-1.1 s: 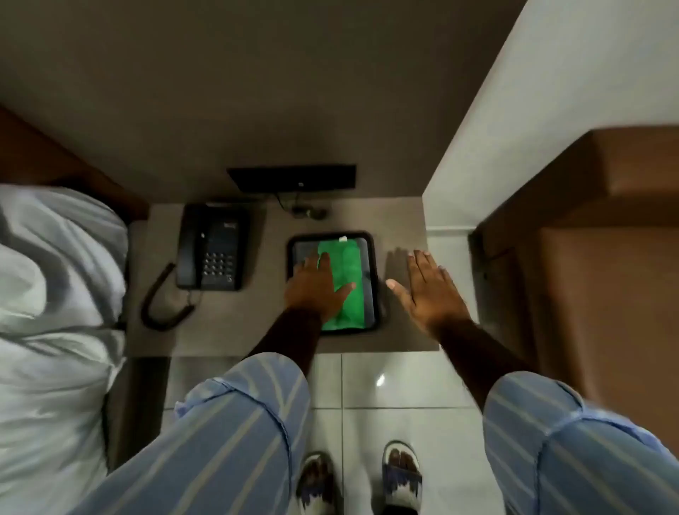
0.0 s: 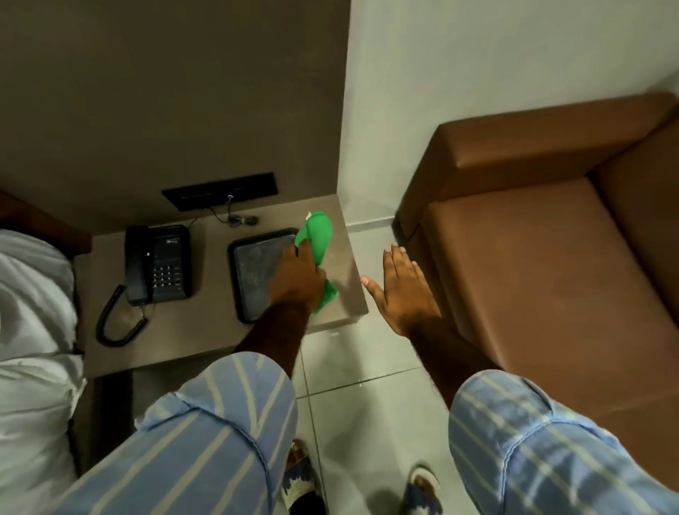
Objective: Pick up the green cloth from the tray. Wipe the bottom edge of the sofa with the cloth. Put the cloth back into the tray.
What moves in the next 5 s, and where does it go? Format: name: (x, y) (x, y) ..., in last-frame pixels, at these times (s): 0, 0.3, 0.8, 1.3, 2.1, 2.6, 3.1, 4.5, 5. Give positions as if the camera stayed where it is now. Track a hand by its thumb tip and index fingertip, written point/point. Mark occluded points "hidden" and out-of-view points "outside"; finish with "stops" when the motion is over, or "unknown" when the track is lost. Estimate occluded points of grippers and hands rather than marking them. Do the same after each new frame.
green cloth: (318, 258) (371, 316) (427, 401) (457, 380) (485, 481) (477, 447) (471, 436) (493, 496) (408, 354)
left hand: (317, 269)/(303, 242) (373, 321)/(357, 289) (427, 404)/(417, 382) (465, 391)/(457, 379) (492, 490)/(483, 473) (486, 458)/(472, 445) (469, 418)/(464, 412) (488, 491)/(481, 484) (406, 363)/(394, 346)
right hand: (364, 276)/(388, 246) (435, 330)/(449, 291) (499, 397)/(513, 365) (500, 392)/(513, 366) (503, 396)/(513, 369) (503, 397)/(514, 370) (504, 396)/(514, 371) (502, 395)/(511, 368) (479, 316)/(498, 270)

